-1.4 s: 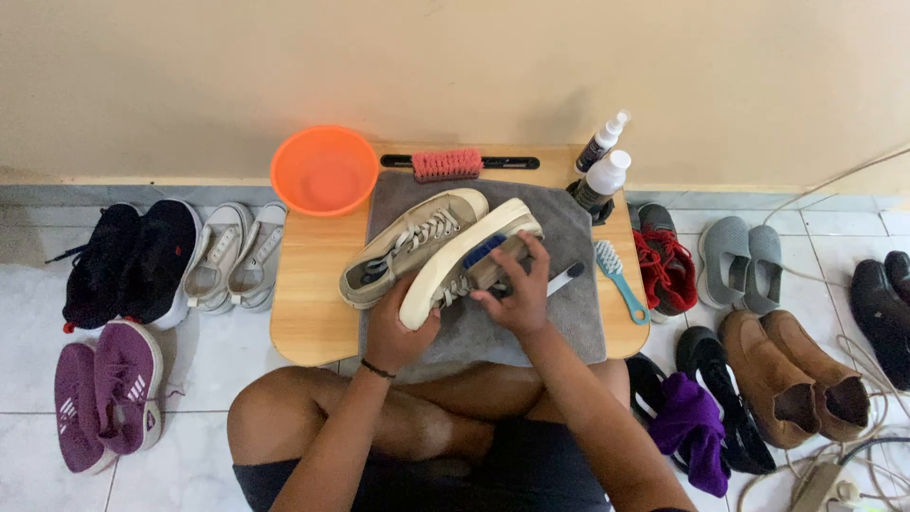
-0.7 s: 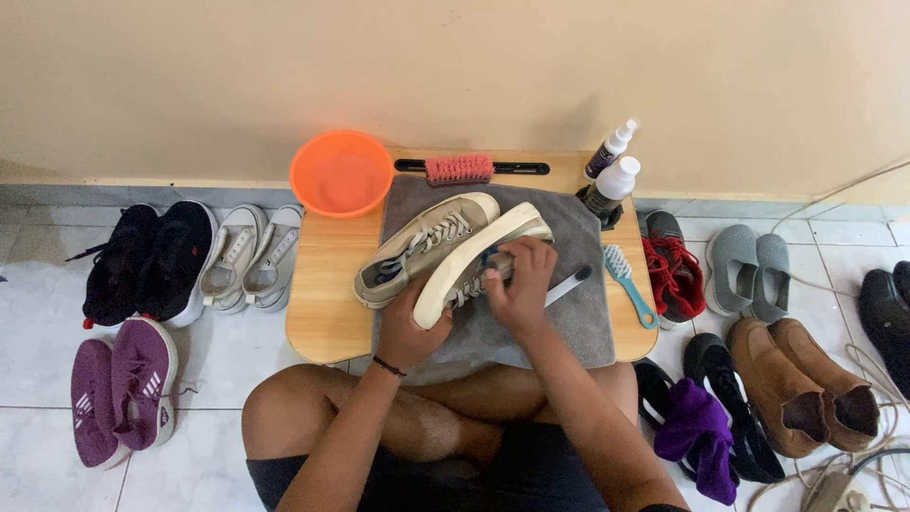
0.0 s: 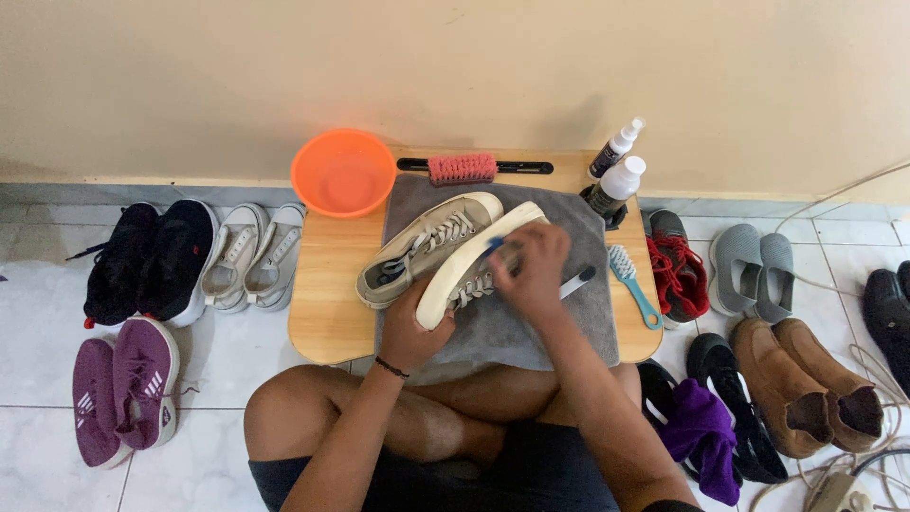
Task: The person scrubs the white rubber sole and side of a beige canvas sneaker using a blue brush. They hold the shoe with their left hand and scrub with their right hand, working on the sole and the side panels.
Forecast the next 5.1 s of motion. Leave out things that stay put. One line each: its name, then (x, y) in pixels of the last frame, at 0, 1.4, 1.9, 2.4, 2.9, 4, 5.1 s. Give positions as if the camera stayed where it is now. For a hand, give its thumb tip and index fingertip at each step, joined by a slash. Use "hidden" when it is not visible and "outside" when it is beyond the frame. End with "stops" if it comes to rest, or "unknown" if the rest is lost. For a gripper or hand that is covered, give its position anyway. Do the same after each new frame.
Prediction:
blue-bristled wooden brush: (505, 253) (493, 271) (479, 283) (523, 248) (481, 282) (515, 264) (519, 261)
right hand: (489, 256)/(507, 242) (472, 284)/(489, 260) (458, 301)/(474, 277) (503, 255)/(526, 237) (463, 304)/(481, 271) (488, 298)/(535, 268) (492, 285)/(521, 258)

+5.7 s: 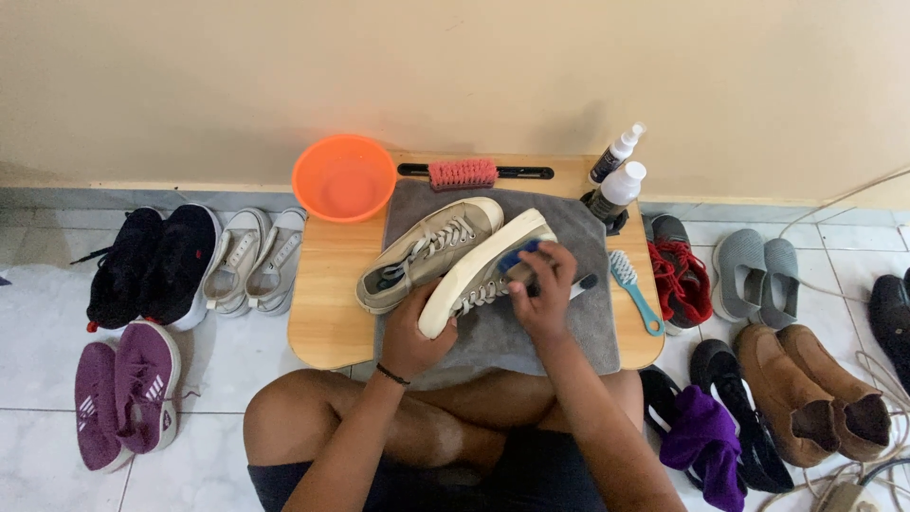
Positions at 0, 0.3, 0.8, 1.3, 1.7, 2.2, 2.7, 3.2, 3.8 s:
right hand: (508, 281)/(519, 256) (517, 271)/(533, 251) (508, 274)/(525, 254) (507, 277)/(524, 255) (497, 292)/(512, 262) (508, 275)/(529, 254) (509, 275)/(532, 254) (501, 287)/(541, 265) (509, 276)/(540, 261)

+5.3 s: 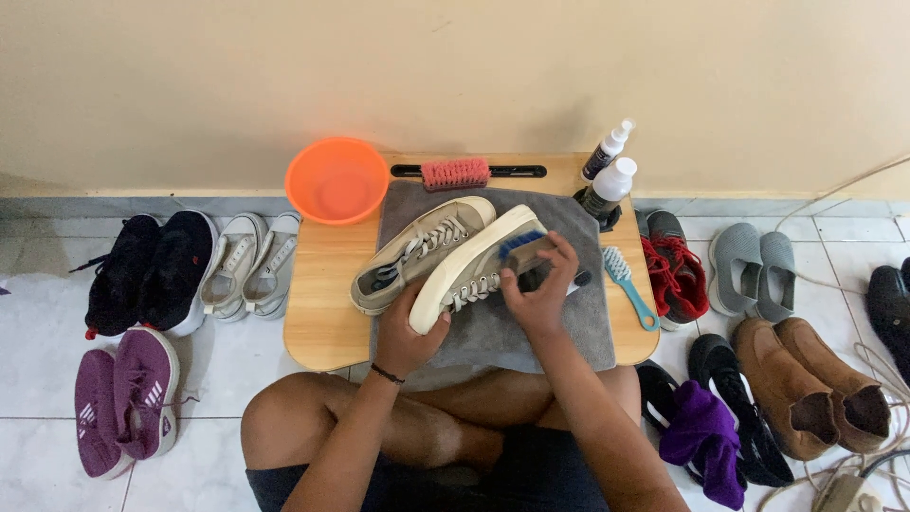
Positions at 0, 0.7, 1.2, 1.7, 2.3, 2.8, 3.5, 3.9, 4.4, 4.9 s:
blue-bristled wooden brush: (528, 250) (520, 254) (520, 251) (506, 260) (506, 261) (525, 245) (506, 258) (506, 261) (518, 251) (522, 249)
right hand: (504, 268)/(537, 257) (495, 276)/(525, 258) (499, 269)/(529, 252) (486, 284)/(513, 260) (484, 286)/(512, 264) (502, 267)/(532, 249) (484, 287)/(517, 257) (481, 288)/(513, 257) (492, 275)/(527, 250) (498, 269)/(527, 248)

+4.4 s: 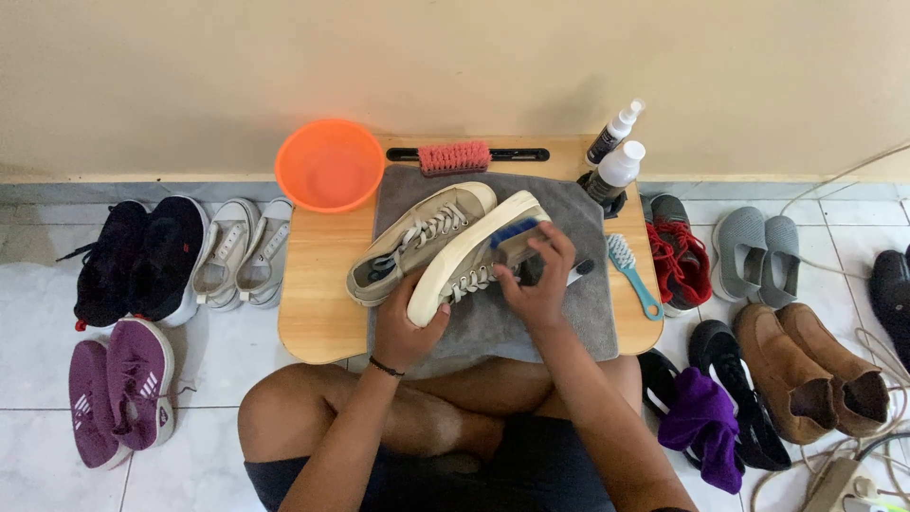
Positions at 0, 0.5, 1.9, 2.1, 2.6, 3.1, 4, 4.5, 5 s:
blue-bristled wooden brush: (519, 240) (523, 239) (514, 250) (531, 240) (523, 243) (511, 253) (557, 236) (500, 267) (513, 254)
right hand: (492, 265)/(528, 240) (498, 259)/(529, 238) (495, 270)/(521, 246) (513, 253)/(539, 239) (497, 264)/(541, 244) (485, 286)/(524, 256) (542, 233)/(572, 227) (474, 303)/(514, 259) (483, 279)/(525, 245)

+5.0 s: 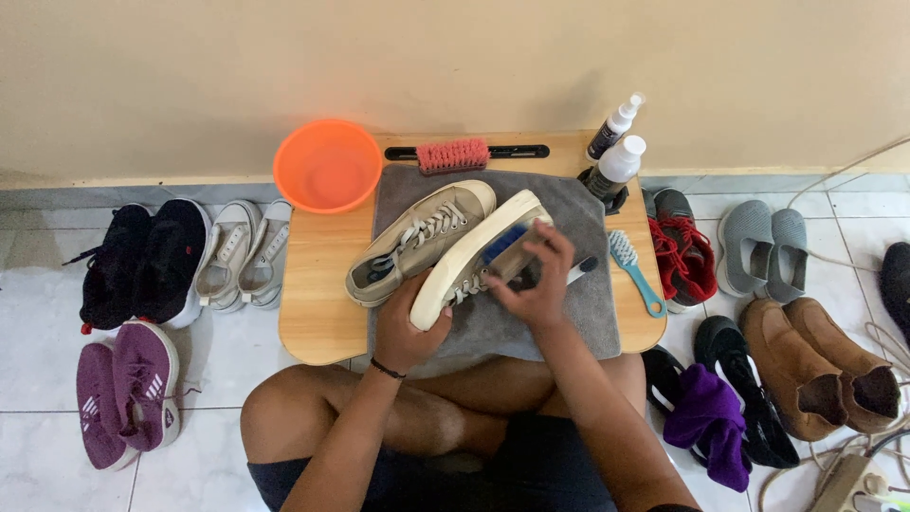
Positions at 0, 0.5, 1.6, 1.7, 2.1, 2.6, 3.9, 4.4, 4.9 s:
beige canvas sneaker with white sole: (476, 256) (476, 259) (464, 275) stops
blue-bristled wooden brush: (512, 252) (554, 234) (549, 235) (548, 235) (540, 238) (553, 239) (526, 243) (551, 232) (524, 246)
left hand: (449, 309)/(434, 272) (450, 310)/(435, 273) (428, 321)/(415, 283) stops
right hand: (482, 277)/(524, 243) (527, 237)/(574, 231) (544, 234)/(561, 221) (548, 238)/(555, 221) (534, 245)/(541, 225) (567, 237)/(577, 226) (509, 261)/(538, 248) (549, 238)/(567, 233) (507, 265)/(537, 251)

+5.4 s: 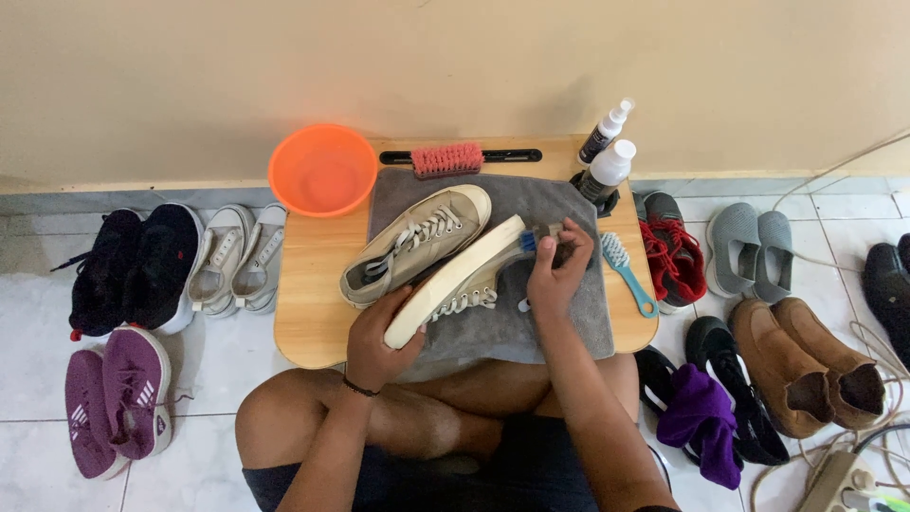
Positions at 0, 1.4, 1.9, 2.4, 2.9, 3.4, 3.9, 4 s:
blue-bristled wooden brush: (545, 239) (531, 253) (544, 241) (525, 256) (545, 239) (524, 251) (543, 238) (528, 248)
right hand: (549, 239)/(562, 238) (528, 258)/(542, 229) (542, 240)/(560, 217) (520, 261)/(531, 229) (543, 240)/(556, 219) (518, 256)/(533, 225) (546, 243)/(553, 220) (528, 254)/(538, 224)

